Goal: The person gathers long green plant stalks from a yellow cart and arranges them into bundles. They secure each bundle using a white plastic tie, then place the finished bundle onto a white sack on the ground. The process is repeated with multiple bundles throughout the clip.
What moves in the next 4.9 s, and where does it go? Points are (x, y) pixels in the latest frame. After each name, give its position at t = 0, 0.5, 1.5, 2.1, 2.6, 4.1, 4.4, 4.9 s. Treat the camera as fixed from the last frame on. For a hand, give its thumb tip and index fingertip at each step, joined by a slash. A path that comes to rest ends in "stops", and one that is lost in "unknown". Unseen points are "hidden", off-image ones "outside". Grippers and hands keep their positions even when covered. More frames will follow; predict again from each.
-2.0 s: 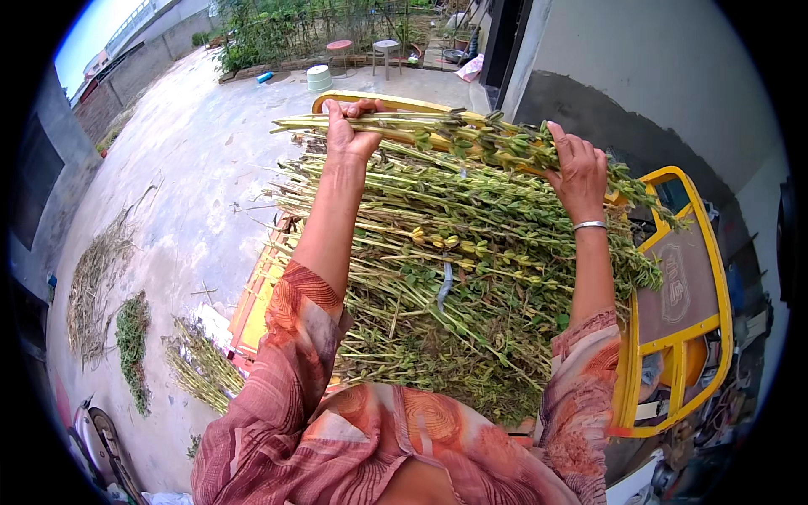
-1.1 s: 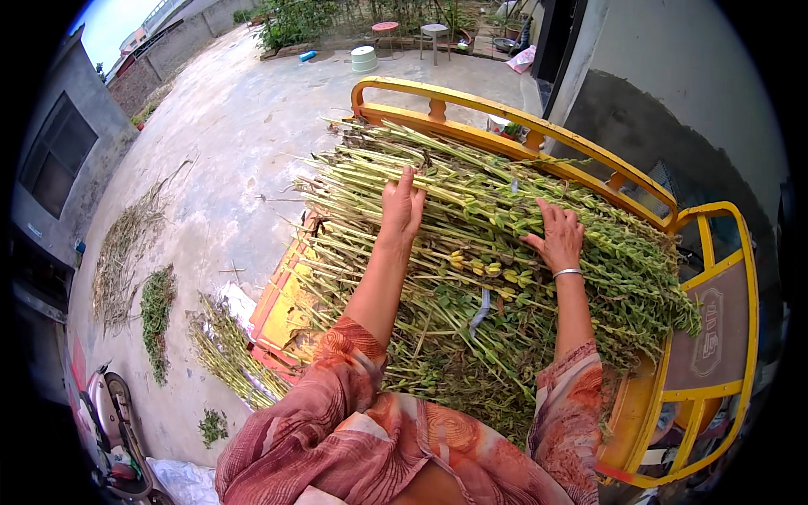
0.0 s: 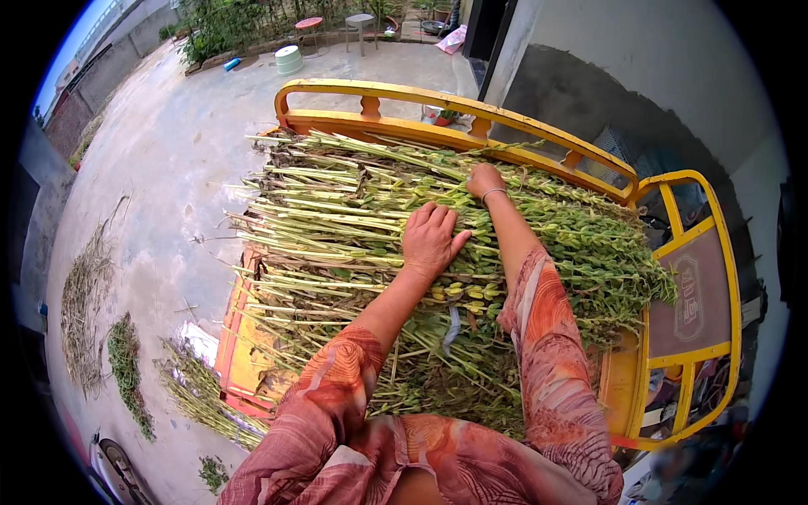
white plastic tie: (452, 326) (481, 184) (441, 317) (461, 324) (451, 326) (435, 324) (446, 256) (465, 219)
left hand: (467, 232)/(453, 213) (473, 205)/(472, 185) (463, 205)/(455, 201) (466, 209)/(460, 205) (465, 203)/(458, 201) (466, 207)/(459, 207) (474, 202)/(456, 207) (470, 200)/(462, 202)
right hand: (471, 180)/(473, 178) (477, 182)/(483, 187) (436, 324)/(450, 327) (472, 340)/(477, 343) (453, 333)/(469, 319) (448, 327)/(444, 319) (473, 266)/(479, 270) (475, 222)/(476, 225)

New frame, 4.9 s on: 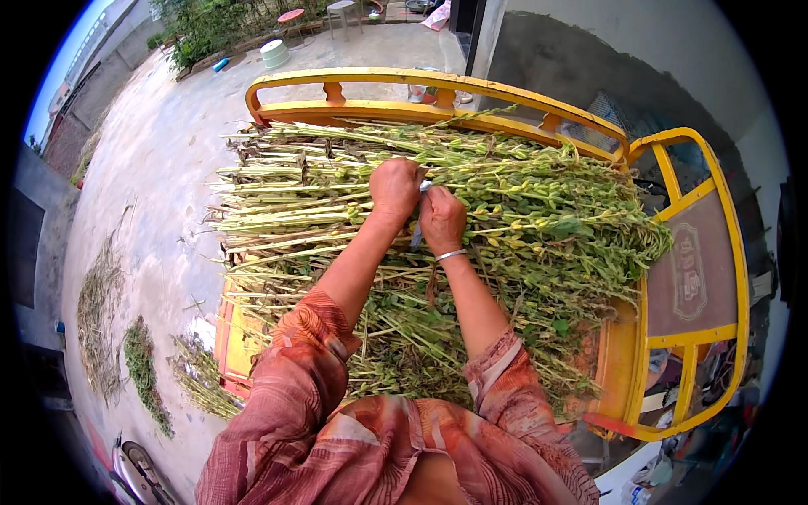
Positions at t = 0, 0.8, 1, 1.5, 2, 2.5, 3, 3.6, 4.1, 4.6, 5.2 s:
bundle of green plant stalks: (436, 202) (419, 273) (415, 272) (416, 280) (419, 281) (409, 267) (406, 255) (400, 260) (413, 267) (413, 268) (419, 270)
white plastic tie: (422, 192) (416, 282) (412, 281) (411, 274) (414, 271) (409, 270) (406, 250) (399, 250) (415, 245) (418, 278) (420, 263)
left hand: (423, 172)/(415, 174) (412, 280)/(408, 277) (401, 275)/(393, 275) (408, 276)/(401, 276) (408, 289)/(411, 289) (413, 276)/(411, 271) (413, 268)/(408, 260) (420, 270)/(416, 272) (415, 274)/(416, 274) (418, 283)/(414, 279) (412, 276)/(410, 279)
right hand: (427, 194)/(429, 197) (424, 279)/(426, 278) (428, 279)/(427, 277) (428, 286)/(426, 286) (426, 286)/(427, 285) (411, 263)/(416, 260) (408, 248)/(419, 246) (397, 246)/(412, 248) (424, 271)/(423, 266) (413, 260)/(417, 258) (433, 271)/(427, 265)

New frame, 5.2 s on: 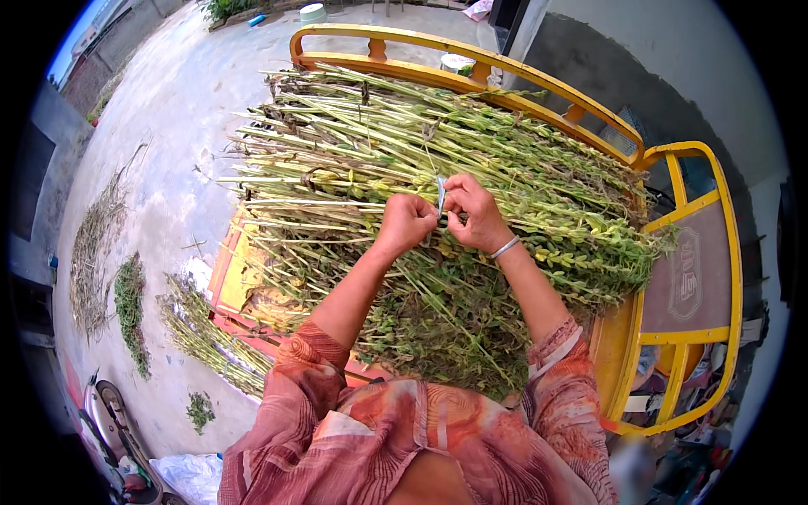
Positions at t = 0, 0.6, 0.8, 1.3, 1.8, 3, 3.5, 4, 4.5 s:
bundle of green plant stalks: (439, 208) (437, 206) (437, 205) (437, 204) (441, 201) (441, 180) (442, 169) (438, 183) (438, 195)
white plastic tie: (441, 202) (433, 205) (435, 203) (436, 200) (439, 192) (449, 153) (442, 164) (442, 178) (436, 188)
left hand: (430, 216)/(428, 218) (427, 207)/(426, 211) (429, 206)/(427, 212) (433, 205)/(431, 208) (434, 213)/(434, 212) (444, 170)/(444, 171) (439, 152)/(435, 154) (434, 174)/(429, 177) (428, 206)/(427, 206)
right hand: (453, 210)/(449, 201) (440, 208)/(454, 206) (443, 206)/(446, 198) (448, 203)/(451, 198) (444, 191)/(447, 188) (455, 151)/(458, 152) (449, 143)/(452, 144) (455, 167)/(453, 161) (451, 176)/(447, 169)

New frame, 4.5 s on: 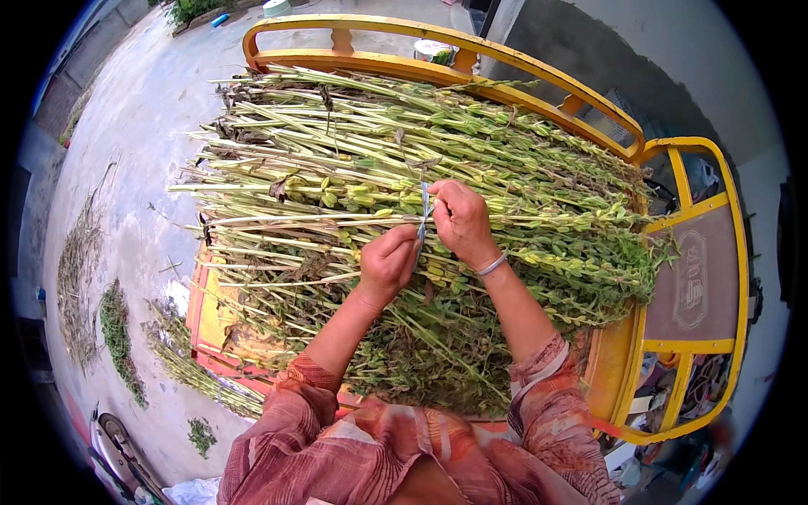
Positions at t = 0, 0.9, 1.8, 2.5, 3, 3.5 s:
bundle of green plant stalks: (427, 225) (422, 226) (430, 244) (427, 238) stops
white plastic tie: (424, 217) (420, 219) (423, 235) (424, 227) stops
right hand: (441, 200)/(436, 192) (436, 199)/(439, 200) (437, 250)/(447, 253) (432, 249)/(443, 250) (432, 234)/(430, 227) (436, 231)/(441, 228)

